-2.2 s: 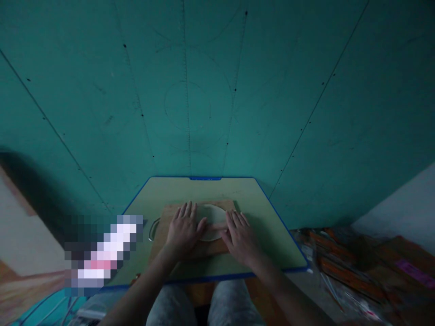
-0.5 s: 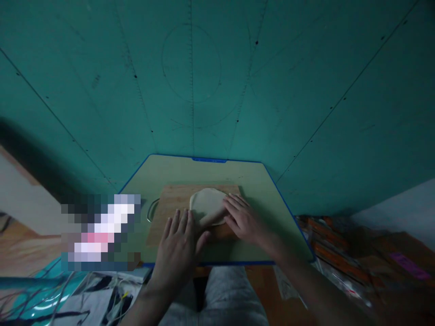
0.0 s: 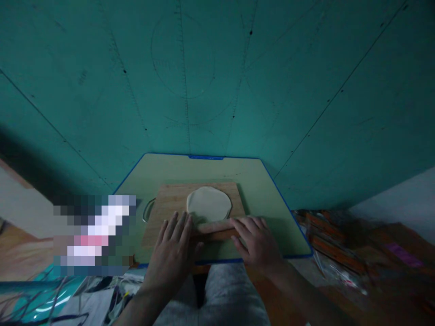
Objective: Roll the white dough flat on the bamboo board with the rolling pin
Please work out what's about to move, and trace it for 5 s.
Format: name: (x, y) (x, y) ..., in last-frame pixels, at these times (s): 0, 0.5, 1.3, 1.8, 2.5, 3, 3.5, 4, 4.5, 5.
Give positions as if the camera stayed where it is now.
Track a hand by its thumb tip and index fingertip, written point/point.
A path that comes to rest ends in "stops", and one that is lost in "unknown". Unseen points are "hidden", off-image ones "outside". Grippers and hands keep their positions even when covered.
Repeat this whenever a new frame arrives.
wooden rolling pin: (214, 226) (211, 208) (214, 191) (212, 195) (209, 216) (252, 191) (257, 194) (207, 204) (200, 193) (201, 184)
left hand: (199, 238)/(192, 215) (201, 192)/(198, 187) (210, 171)/(204, 177) (204, 180)/(201, 178) (194, 216)/(195, 208) (216, 197)/(214, 186) (231, 209)/(224, 191) (187, 212)/(186, 197) (191, 184)/(186, 178) (187, 171)/(185, 175)
right hand: (233, 233)/(230, 219) (224, 198)/(226, 186) (227, 177)/(226, 179) (220, 188)/(222, 180) (228, 219)/(222, 207) (264, 207)/(260, 200) (262, 206)/(257, 203) (218, 207)/(217, 205) (206, 172)/(207, 169) (206, 171)/(209, 175)

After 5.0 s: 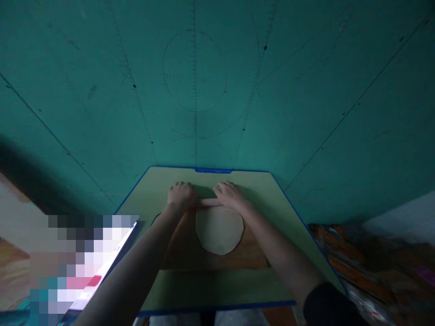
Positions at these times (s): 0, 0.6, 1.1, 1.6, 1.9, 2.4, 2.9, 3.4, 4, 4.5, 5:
wooden rolling pin: (207, 202) (210, 216) (220, 228) (228, 212) (231, 206) (225, 214) (217, 224) (212, 205) (215, 215) (216, 232) (217, 228)
left hand: (193, 188)/(190, 192) (201, 214)/(194, 203) (213, 246)/(203, 220) (223, 193)/(223, 185) (224, 193)/(227, 189) (219, 203)/(215, 191) (201, 227)/(200, 222) (203, 189)/(201, 185) (204, 207)/(201, 194) (204, 244)/(200, 221) (206, 229)/(202, 214)
right hand: (214, 188)/(216, 192) (220, 207)/(219, 204) (234, 243)/(233, 225) unknown

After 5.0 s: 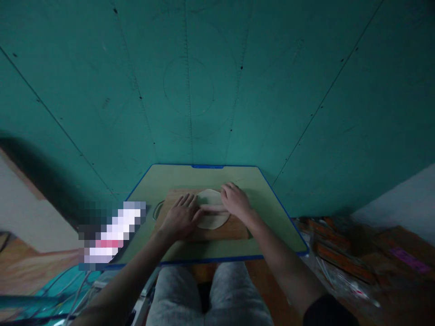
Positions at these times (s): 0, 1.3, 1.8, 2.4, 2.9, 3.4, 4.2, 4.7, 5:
wooden rolling pin: (211, 209) (210, 231) (209, 210) (209, 205) (205, 207) (226, 178) (232, 230) (216, 230) (214, 221)
flat white dough: (211, 209) (211, 209) (211, 213) (210, 205) (211, 205) (210, 196) (213, 222) (214, 220) (217, 223)
bamboo cutting board: (202, 215) (202, 215) (202, 215) (202, 215) (202, 208) (204, 199) (213, 223) stops
left hand: (202, 209)/(198, 199) (203, 225)/(197, 207) (202, 191)/(197, 183) (202, 192)/(196, 184) (175, 205)/(177, 198) (183, 185)/(180, 186) (195, 192)/(198, 191) (208, 224)/(204, 210) (207, 208)/(204, 199)
right hand: (223, 192)/(220, 192) (220, 236)/(220, 216) (217, 194)/(219, 186) (218, 193)/(220, 183) (230, 208)/(226, 203) (233, 188)/(233, 189) (252, 238)/(244, 230) (230, 225)/(223, 220) (221, 201)/(220, 190)

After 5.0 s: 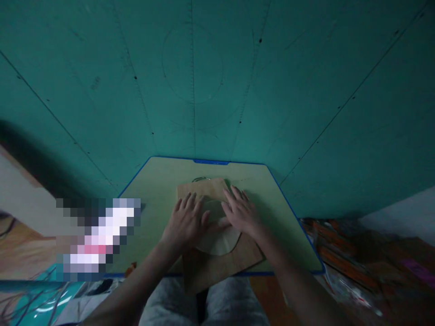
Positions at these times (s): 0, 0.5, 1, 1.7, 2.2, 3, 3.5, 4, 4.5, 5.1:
wooden rolling pin: (214, 225) (211, 218) (215, 242) (208, 225) (208, 225) (208, 219) (213, 227) (211, 225) (209, 222) (208, 213)
flat white dough: (217, 228) (214, 227) (214, 228) (208, 230) (209, 230) (208, 232) (208, 228) (210, 231) (209, 229) (207, 234)
left hand: (207, 211)/(204, 200) (199, 195)/(195, 196) (200, 227)/(195, 216) (199, 208)/(194, 203) (198, 210)/(197, 209) (198, 203)/(192, 190) (205, 234)/(199, 212) (204, 225)/(195, 203) (200, 215)/(187, 196) (201, 198)/(190, 186)
right hand: (223, 203)/(223, 190) (222, 190)/(221, 186) (231, 237)/(231, 215) (221, 203)/(220, 191) (221, 201)/(220, 190) (219, 194)/(220, 182) (226, 217)/(223, 207) (219, 212)/(221, 197) (220, 209)/(225, 197) (216, 195)/(220, 183)

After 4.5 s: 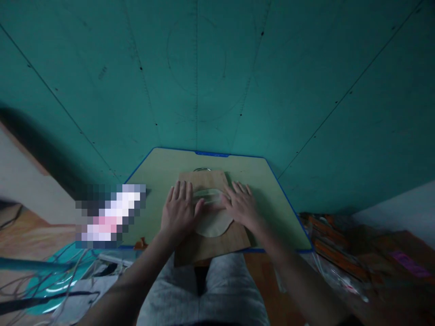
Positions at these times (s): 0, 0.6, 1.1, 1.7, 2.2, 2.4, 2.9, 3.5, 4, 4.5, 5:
wooden rolling pin: (210, 207) (209, 200) (210, 205) (208, 194) (209, 201) (212, 209) (220, 202) (213, 211) (226, 200) (219, 205) (218, 196)
flat white dough: (211, 213) (209, 218) (211, 212) (209, 216) (211, 223) (213, 221) (208, 224) (206, 220) (208, 223) stops
left hand: (203, 199)/(191, 183) (203, 185)/(193, 175) (204, 200)/(193, 186) (197, 181)/(192, 175) (206, 195)/(196, 185) (208, 209)/(202, 194) (218, 176)/(216, 174) (206, 193)/(209, 181) (235, 176)/(230, 175) (215, 185)/(212, 184) (209, 179)/(208, 177)
right hand: (221, 196)/(225, 186) (217, 184)/(221, 174) (221, 199)/(223, 188) (210, 174)/(213, 168) (213, 182)/(215, 175) (221, 200)/(224, 186) (230, 194)/(233, 188) (213, 227)/(218, 206) (236, 203)/(234, 196) (226, 207)/(230, 195) (229, 175)/(230, 179)

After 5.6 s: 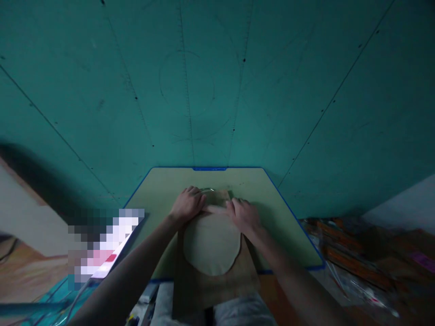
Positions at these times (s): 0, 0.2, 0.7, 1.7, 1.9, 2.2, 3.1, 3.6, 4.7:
wooden rolling pin: (216, 210) (215, 219) (206, 235) (202, 230) (201, 222) (201, 219) (197, 209) (203, 232) (204, 206)
left hand: (205, 197)/(203, 201) (198, 208)/(194, 218) (189, 223)/(186, 218) (197, 233)/(190, 215) (191, 213)/(186, 205) (185, 209)/(181, 198) unknown
right hand: (228, 203)/(231, 209) (228, 207)/(231, 213) (214, 206)/(211, 197) (207, 202)/(208, 197) (206, 189)/(207, 191) (209, 198)/(210, 199) (201, 189)/(202, 191) (220, 243)/(217, 221) (211, 194)/(213, 188)

